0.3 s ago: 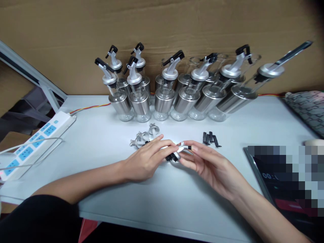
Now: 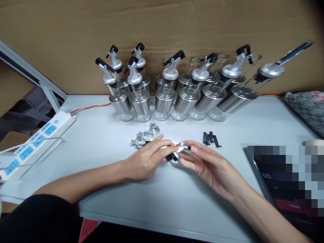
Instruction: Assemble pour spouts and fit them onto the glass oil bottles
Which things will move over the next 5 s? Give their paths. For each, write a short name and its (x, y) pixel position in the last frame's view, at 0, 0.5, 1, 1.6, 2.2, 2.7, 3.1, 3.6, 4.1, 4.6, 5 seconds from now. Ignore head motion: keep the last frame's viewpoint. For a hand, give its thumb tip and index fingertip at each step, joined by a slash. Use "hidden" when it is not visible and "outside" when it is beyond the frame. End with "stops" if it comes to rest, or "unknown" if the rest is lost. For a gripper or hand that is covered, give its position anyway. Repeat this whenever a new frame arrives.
silver pour spout with black stopper: (177, 151) (173, 155) (171, 155) (169, 155) (170, 157) (170, 159) (169, 161) (168, 164) (168, 165) (176, 155) (173, 151)
left hand: (164, 157)/(180, 150) (170, 165)/(177, 145) (168, 161)/(174, 149) (174, 163)/(173, 147) (167, 166)/(164, 158) (167, 170)/(161, 164) (166, 172)/(161, 166) (164, 173)/(160, 170) (163, 172)/(159, 171) (171, 167)/(172, 155) (171, 161)/(175, 150)
right hand: (189, 146)/(182, 142) (190, 152)/(183, 146) (187, 154)/(181, 148) (175, 159)/(172, 151) (174, 166)/(171, 154) (175, 171)/(170, 156) (175, 171)/(169, 158) (175, 175)/(172, 167) (174, 174)/(173, 171) (180, 166)/(182, 158) (178, 158)/(179, 152)

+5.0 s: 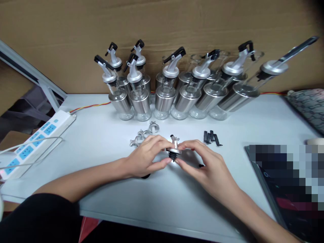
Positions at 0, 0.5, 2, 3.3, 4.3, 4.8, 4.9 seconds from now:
black spout lever: (206, 136) (205, 135) (176, 165) (177, 155) stops
left hand: (172, 160)/(175, 149) (168, 162)/(175, 151) (171, 163)/(175, 157) (167, 158)/(180, 146) (164, 155)/(173, 159) (171, 162)/(172, 161) (171, 160)/(173, 162)
right hand: (179, 157)/(179, 151) (205, 140)/(208, 139) (186, 175)/(184, 181) (184, 156)/(178, 155) (183, 154)/(182, 157) (183, 156)/(181, 154) (184, 156)/(183, 153)

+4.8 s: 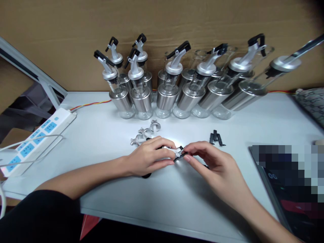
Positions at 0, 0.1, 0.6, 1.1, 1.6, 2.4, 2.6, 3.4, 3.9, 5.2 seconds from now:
left hand: (173, 162)/(174, 161) (172, 160)/(174, 162) (172, 161)/(176, 163) (174, 163)/(177, 160) (174, 164)/(175, 162) (173, 163)/(174, 163) (173, 163)/(174, 163) (174, 166)/(179, 160) (171, 166)/(180, 169) (173, 168)/(177, 162)
right hand: (185, 156)/(183, 154) (185, 156)/(185, 153) (183, 155)/(186, 153) (184, 154)/(186, 152) (184, 152)/(186, 154) (182, 155)/(186, 154) (182, 156)/(187, 155) (181, 156)/(187, 154) (182, 154)/(190, 159) (182, 157)/(189, 158)

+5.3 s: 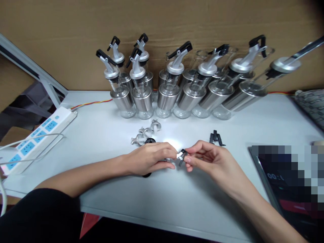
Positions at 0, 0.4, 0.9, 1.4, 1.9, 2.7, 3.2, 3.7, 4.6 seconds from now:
silver pour spout with black stopper: (178, 155) (177, 155) (174, 158) (173, 158) (174, 158) (173, 159) (176, 159) (177, 159) (201, 144)
black spout lever: (182, 156) (183, 156) (184, 157) (183, 158) (184, 158) (182, 160) (179, 163) (179, 163) (216, 147)
left hand: (174, 168)/(176, 162) (175, 169)/(170, 164) (171, 167)/(180, 170) (173, 171)/(177, 170) (174, 170)/(180, 168) (176, 171)/(178, 159) (176, 170)/(178, 159) (176, 169)/(177, 160) (116, 97)/(95, 90)
right hand: (182, 157)/(190, 158) (182, 157)/(190, 159) (180, 167)/(193, 161) (180, 165)/(191, 162) (185, 157)/(185, 154) (182, 159)/(179, 160) (181, 165)/(180, 162) (182, 167)/(183, 164) (221, 144)/(213, 144)

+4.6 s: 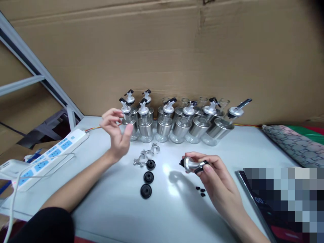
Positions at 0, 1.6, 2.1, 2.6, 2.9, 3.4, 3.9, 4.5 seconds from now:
silver pour spout with black stopper: (190, 164) (173, 90) hidden hidden hidden (196, 148) (205, 152) (209, 144)
black spout lever: (201, 167) (173, 89) hidden hidden hidden (199, 152) (219, 148) (216, 138)
glass oil bottle with steel sleeve: (161, 113) (161, 110) (171, 127) (189, 156) (179, 153) (172, 152) (177, 154) (172, 157)
right hand: (204, 164)/(199, 164) (169, 96)/(168, 98) unknown

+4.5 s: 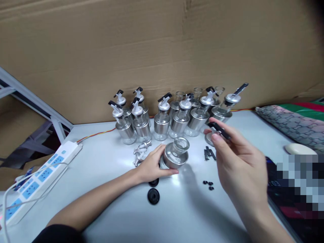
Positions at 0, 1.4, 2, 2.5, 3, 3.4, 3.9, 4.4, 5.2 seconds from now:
silver pour spout with black stopper: (213, 137) (181, 142) (182, 140) (173, 118) (163, 106) stops
black spout lever: (219, 130) (188, 132) (187, 133) (174, 110) (164, 99) stops
glass oil bottle with steel sleeve: (175, 156) (175, 157) (173, 154) (169, 136) (161, 126) stops
glass oil bottle with steel sleeve and spout: (161, 126) (161, 126) (161, 126) (161, 126) (156, 112) (157, 110) stops
silver spout body: (147, 144) (147, 144) (147, 144) (146, 144) (144, 145) (143, 146) (154, 150) (181, 171) (173, 162)
left hand: (180, 174)/(175, 149) (180, 174)/(176, 149) (179, 171)/(170, 142) (156, 150)/(158, 135) (160, 155)/(169, 146) (168, 176)/(172, 181) (169, 174)/(172, 178) (172, 176)/(180, 173) (168, 167)/(174, 169)
right hand: (211, 136)/(209, 119) (188, 140)/(186, 125) (182, 156)/(187, 137) (167, 140)/(162, 134) (165, 128)/(156, 121) (154, 149)/(148, 148) (162, 152)/(164, 156) (185, 169)/(186, 176) (212, 183)/(205, 186)

